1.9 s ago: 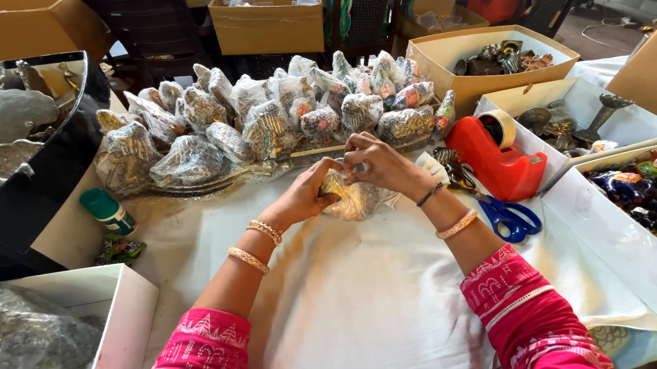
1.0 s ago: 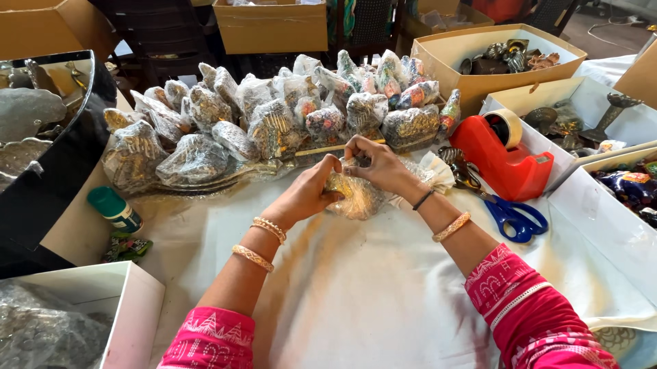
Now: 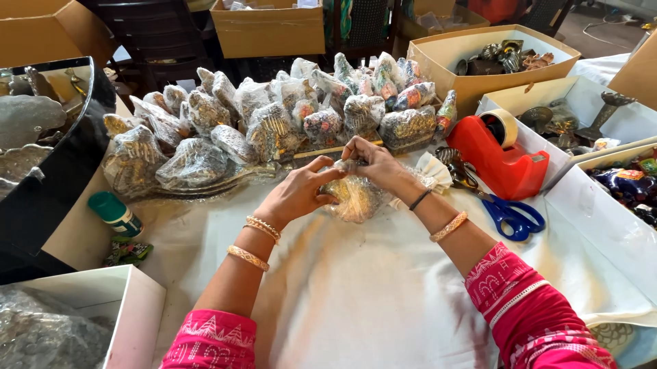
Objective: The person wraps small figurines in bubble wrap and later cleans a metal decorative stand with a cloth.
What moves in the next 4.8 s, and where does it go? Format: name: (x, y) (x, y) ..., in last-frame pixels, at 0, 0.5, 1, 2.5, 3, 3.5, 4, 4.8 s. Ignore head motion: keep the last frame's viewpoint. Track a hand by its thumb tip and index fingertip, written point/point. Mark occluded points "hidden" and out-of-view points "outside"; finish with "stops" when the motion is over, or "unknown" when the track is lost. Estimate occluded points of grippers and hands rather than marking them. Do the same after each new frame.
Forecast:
strip of clear tape: hidden hidden hidden (517, 139) (525, 140) (537, 158) (523, 161) hidden
right hand: (347, 173)/(346, 158) (381, 122)/(380, 121) (580, 122)/(578, 125) (520, 140)/(525, 139) (534, 141)/(537, 139) (535, 159)/(543, 159) (527, 167)/(531, 167) (343, 171)/(345, 166)

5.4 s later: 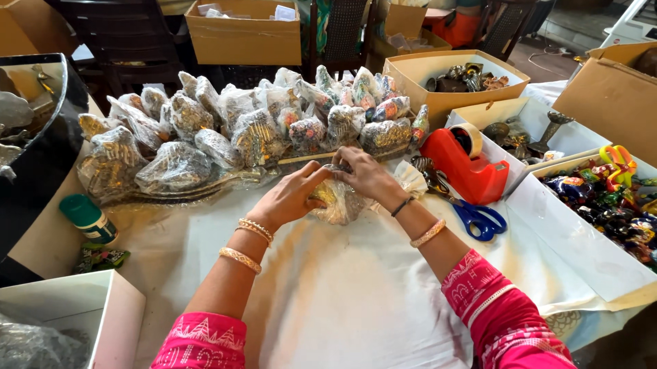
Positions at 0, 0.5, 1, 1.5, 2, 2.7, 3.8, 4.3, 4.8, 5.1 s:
strip of clear tape: hidden hidden hidden hidden hidden hidden hidden (485, 158) (500, 168) (503, 172)
left hand: (326, 206)/(331, 175) (328, 208)/(329, 180) (322, 192)/(327, 174) (326, 187)/(326, 173) (327, 187)/(323, 182) (330, 183)/(320, 168) stops
right hand: (332, 176)/(339, 162) (343, 178)/(339, 166) (350, 153)/(348, 151) (344, 166)/(340, 166) (334, 180)/(341, 171) (338, 171)/(342, 166) (493, 141)/(491, 143) (493, 160)/(496, 157) (507, 171)/(512, 164) (501, 173)/(507, 173)

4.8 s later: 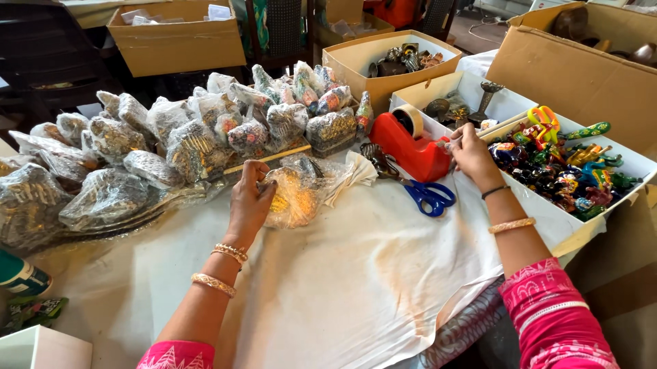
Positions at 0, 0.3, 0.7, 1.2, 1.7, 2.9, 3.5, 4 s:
left hand: (274, 184)/(263, 171) (275, 183)/(264, 170) (275, 183)/(262, 169) (274, 182)/(260, 169) (273, 183)/(260, 169) (271, 175)/(265, 174) (270, 218)/(262, 210) (269, 210)/(280, 187)
right hand: (450, 144)/(453, 137) (445, 147)/(451, 146) (445, 151)/(450, 152) (273, 171)/(280, 165) (271, 173)/(274, 167) (277, 180)/(281, 169) stops

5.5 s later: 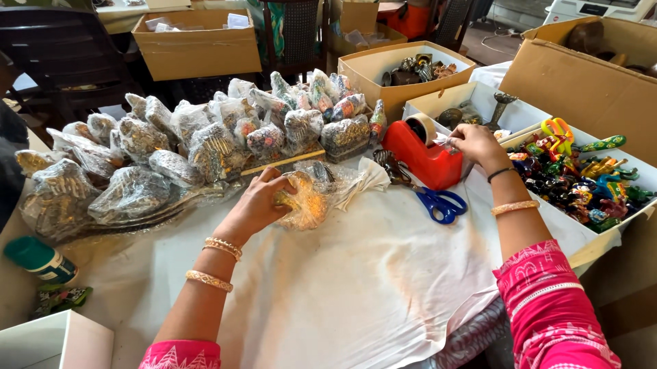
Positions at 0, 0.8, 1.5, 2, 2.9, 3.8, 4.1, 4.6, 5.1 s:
golden figurine in bubble wrap: (303, 199) (302, 198) (300, 199) (293, 202) (297, 202) (290, 210) (296, 211) (297, 219) (302, 219)
strip of clear tape: (442, 139) (456, 155) (320, 193) hidden hidden hidden hidden hidden hidden
left hand: (289, 211)/(292, 192) (290, 209)/(292, 190) (285, 209)/(291, 189) (284, 207)/(288, 186) (288, 211)/(291, 189) (280, 206)/(281, 180) (323, 218)/(304, 196) (314, 201)/(309, 204) (322, 209)/(325, 199)
right hand: (449, 141)/(452, 138) (457, 156)/(459, 157) (326, 201)/(334, 196) (289, 211)/(294, 203) (301, 204)/(303, 186) (343, 200)/(340, 188) (326, 198)/(332, 186) (325, 166)/(317, 167) (323, 167)/(323, 169)

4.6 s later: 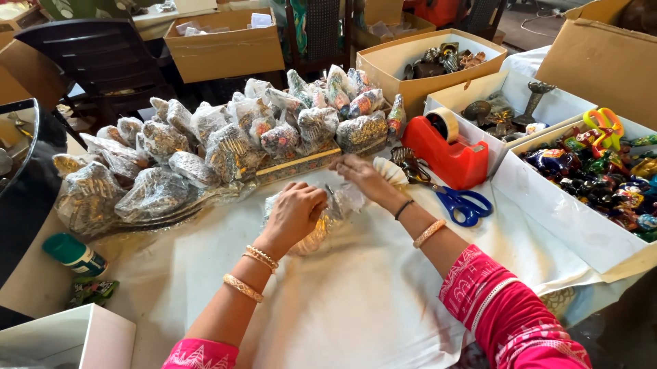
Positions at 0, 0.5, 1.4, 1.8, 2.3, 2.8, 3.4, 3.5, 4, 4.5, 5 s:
left hand: (324, 202)/(319, 205) (331, 211)/(334, 201) (330, 209)/(328, 196) (331, 210)/(328, 205) (333, 211)/(331, 207) (329, 204)/(324, 203) (328, 202)/(322, 198) (325, 204)/(320, 195) (325, 203)/(319, 179) (323, 199)/(320, 194) (314, 196)/(315, 198)
right hand: (337, 166)/(330, 167) (336, 167)/(335, 169) (351, 200)/(342, 197) (355, 200)/(344, 189) (342, 191)/(335, 180) (337, 162)/(338, 157) (332, 178)/(327, 179) (328, 187)/(323, 176) (331, 187)/(331, 175) (326, 187)/(326, 179) (324, 196)/(327, 182)

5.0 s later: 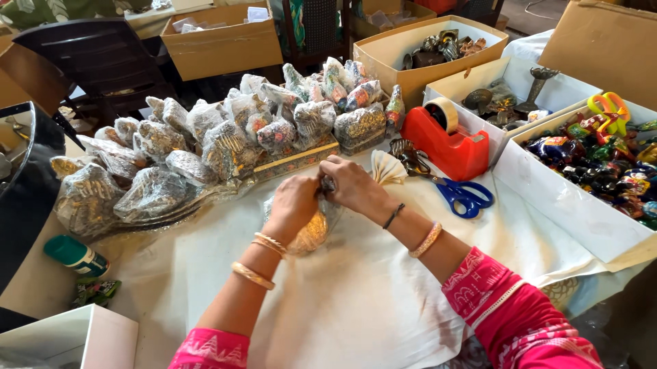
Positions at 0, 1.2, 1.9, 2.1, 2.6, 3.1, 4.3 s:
left hand: (312, 192)/(313, 194) (318, 191)/(317, 182) (318, 195)/(319, 183) (320, 191)/(321, 182) (311, 176)/(313, 171) (308, 182)/(314, 173) (311, 182)/(311, 173)
right hand: (322, 192)/(324, 178) (323, 207)/(323, 188) (328, 185)/(319, 173) stops

